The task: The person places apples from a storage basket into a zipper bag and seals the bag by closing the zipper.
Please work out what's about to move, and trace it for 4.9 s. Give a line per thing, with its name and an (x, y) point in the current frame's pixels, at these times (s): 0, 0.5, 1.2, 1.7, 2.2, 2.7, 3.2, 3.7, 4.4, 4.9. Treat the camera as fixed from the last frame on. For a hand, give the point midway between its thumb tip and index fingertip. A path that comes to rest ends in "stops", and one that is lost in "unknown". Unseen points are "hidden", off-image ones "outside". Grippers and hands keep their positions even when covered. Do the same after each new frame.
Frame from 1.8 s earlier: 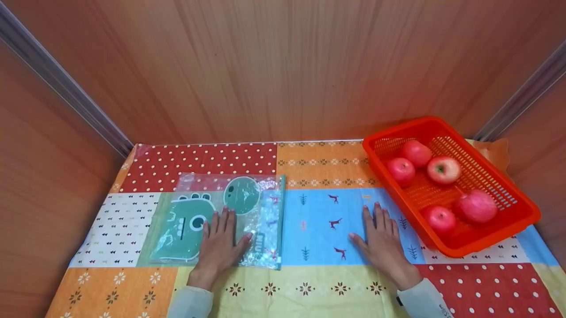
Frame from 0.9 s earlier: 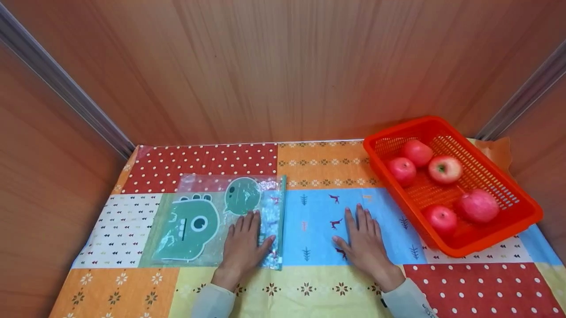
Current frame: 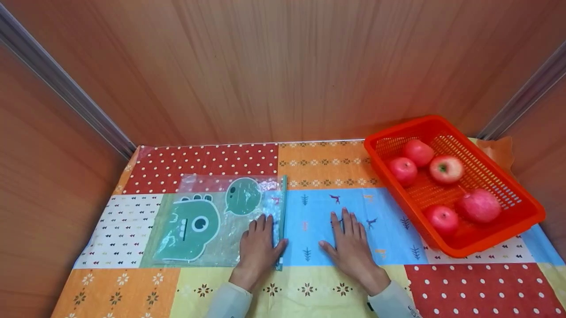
clear zipper bag with green dinosaur print: (223, 221) (223, 221) (224, 220) (230, 220) (236, 220) (240, 222) (239, 224) (239, 222) stops
left hand: (275, 229) (276, 230) (274, 226) (279, 230) (285, 233) (288, 234) (287, 229) (283, 226) (279, 222) (277, 219)
right hand: (322, 229) (315, 232) (299, 233) (291, 230) (291, 226) (295, 225) (295, 229) (297, 229) stops

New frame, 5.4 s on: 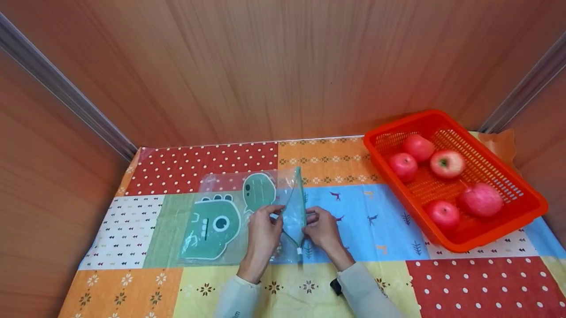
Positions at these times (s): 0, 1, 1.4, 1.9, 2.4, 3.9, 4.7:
right hand: (300, 221) (314, 210) (336, 206) (364, 200) (388, 195) (434, 209) (434, 213)

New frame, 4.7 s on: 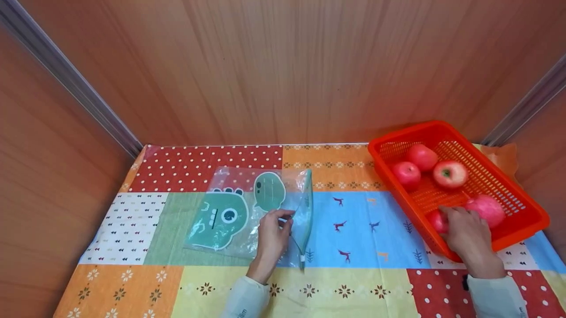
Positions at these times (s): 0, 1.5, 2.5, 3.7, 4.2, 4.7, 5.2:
red apple: (439, 221) (440, 221) (439, 222) (442, 210) (434, 203) (408, 205) (384, 212)
right hand: (436, 222) (432, 219) (433, 222) (440, 211) (432, 205) (406, 208) (381, 216)

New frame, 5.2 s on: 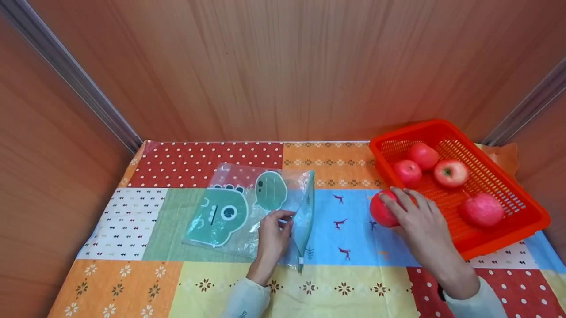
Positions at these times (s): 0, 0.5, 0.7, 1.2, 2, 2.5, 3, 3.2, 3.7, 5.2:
red apple: (386, 208) (365, 216) (358, 217) (337, 223) (321, 224) (314, 224) (309, 223) (307, 222) (304, 220) (299, 220)
right hand: (382, 214) (361, 224) (353, 225) (331, 229) (314, 232) (308, 231) (303, 228) (301, 226) (294, 223) (297, 219)

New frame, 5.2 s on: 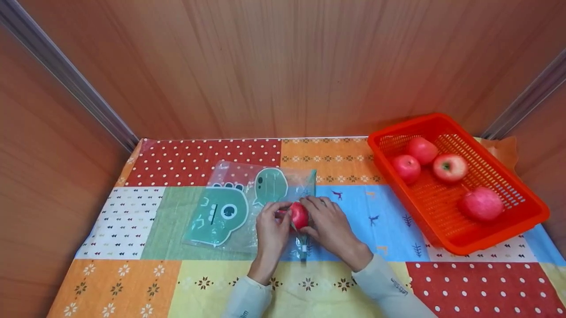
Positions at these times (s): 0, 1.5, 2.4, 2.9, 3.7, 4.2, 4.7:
right hand: (296, 216) (378, 203) (416, 200) (435, 202) (464, 202) (473, 204) (483, 205)

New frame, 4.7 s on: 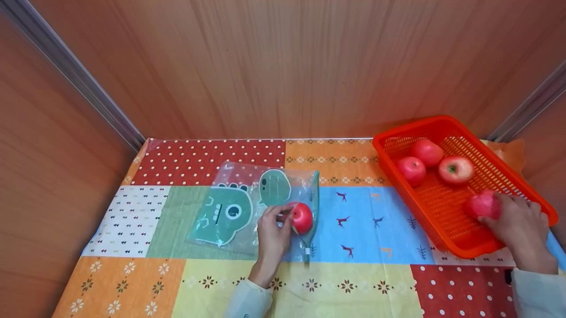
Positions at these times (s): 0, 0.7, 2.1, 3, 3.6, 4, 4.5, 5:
large pinkish-red apple: (485, 206) (478, 208) (471, 213) (461, 215) (455, 217) (454, 218) (454, 215) (456, 197)
right hand: (489, 208) (482, 207) (466, 209) (456, 214) (450, 219) (448, 220) (447, 217) (449, 204)

